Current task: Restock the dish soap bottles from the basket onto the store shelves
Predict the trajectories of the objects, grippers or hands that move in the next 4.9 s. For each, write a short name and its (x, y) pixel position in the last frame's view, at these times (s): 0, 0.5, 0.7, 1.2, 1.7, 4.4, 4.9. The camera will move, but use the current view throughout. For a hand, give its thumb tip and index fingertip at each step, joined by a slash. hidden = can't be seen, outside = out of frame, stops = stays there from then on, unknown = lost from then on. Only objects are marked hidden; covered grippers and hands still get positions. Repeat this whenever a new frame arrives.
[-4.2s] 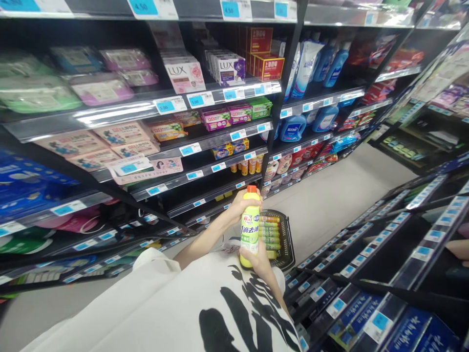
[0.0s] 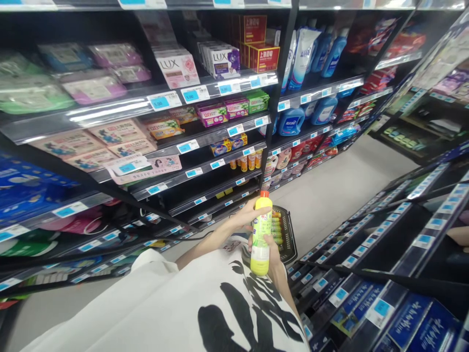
yellow-green dish soap bottle with red cap: (262, 234) (262, 234) (262, 235) (259, 231) (258, 230) hidden (166, 200)
left hand: (272, 210)/(270, 208) (270, 209)/(271, 205) (272, 209)/(271, 208) (268, 208)/(262, 206) (267, 206)/(261, 206) unknown
right hand: (262, 235)/(252, 226) (264, 234)/(253, 229) (263, 233)/(251, 227) (255, 229)/(256, 224) (258, 229)/(252, 228) (263, 219)/(265, 222) (265, 224)/(267, 227)

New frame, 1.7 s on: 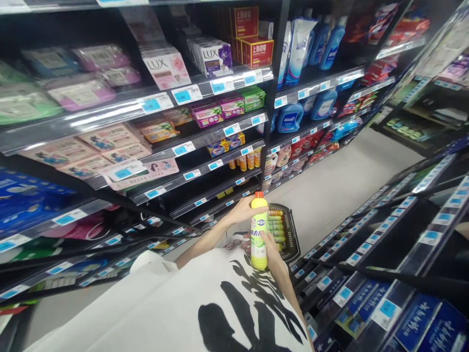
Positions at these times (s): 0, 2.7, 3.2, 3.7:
yellow-green dish soap bottle with red cap: (259, 232) hidden (166, 202) (166, 202)
right hand: (258, 232)/(252, 230) (264, 220)/(266, 223) (266, 225)/(268, 228) (270, 241)/(270, 243)

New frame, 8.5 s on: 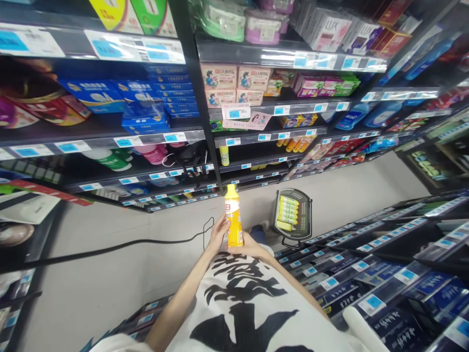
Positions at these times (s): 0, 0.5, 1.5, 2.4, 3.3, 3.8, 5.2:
left hand: (230, 221)/(229, 209) (230, 221)/(223, 204) (229, 206)/(228, 196) (228, 206)/(228, 198) (228, 209)/(227, 197) (225, 209)/(227, 201) (220, 209)/(229, 213)
right hand: (228, 253)/(228, 241) (236, 232)/(232, 233) (231, 247)/(236, 235) (237, 241)/(238, 231) (233, 242)/(234, 239) (233, 245)/(236, 233) (234, 244)/(234, 238)

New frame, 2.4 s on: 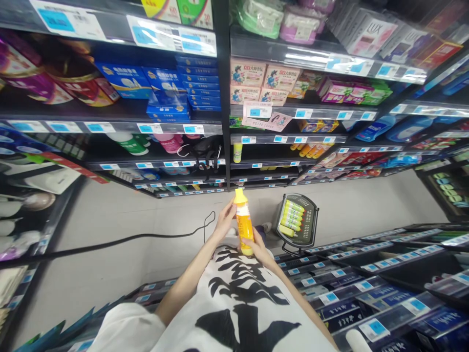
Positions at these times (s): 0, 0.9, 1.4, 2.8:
left hand: (237, 205)/(238, 197) (237, 207)/(236, 195) (234, 207)/(236, 199) (229, 206)/(237, 211)

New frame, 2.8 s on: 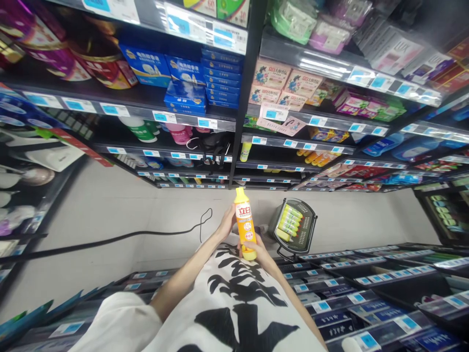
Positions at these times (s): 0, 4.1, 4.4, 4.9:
orange dish soap bottle with yellow cap: (245, 224) hidden (257, 224) (246, 226)
left hand: (236, 204)/(242, 210) (258, 235)/(261, 234) (242, 213)/(243, 205) (241, 207)/(252, 218)

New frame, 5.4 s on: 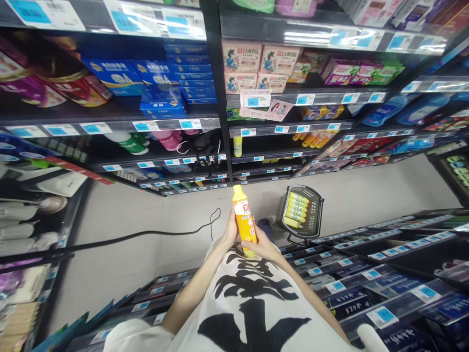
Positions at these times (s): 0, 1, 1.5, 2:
orange dish soap bottle with yellow cap: (245, 221) (250, 215) (284, 216) (310, 176)
left hand: (235, 204)/(249, 214) (255, 207)/(250, 204) (295, 220)/(297, 210) (310, 181)/(316, 175)
right hand: (241, 243)/(241, 226) (256, 237)/(260, 219) (285, 229)/(287, 221) (319, 225)/(317, 222)

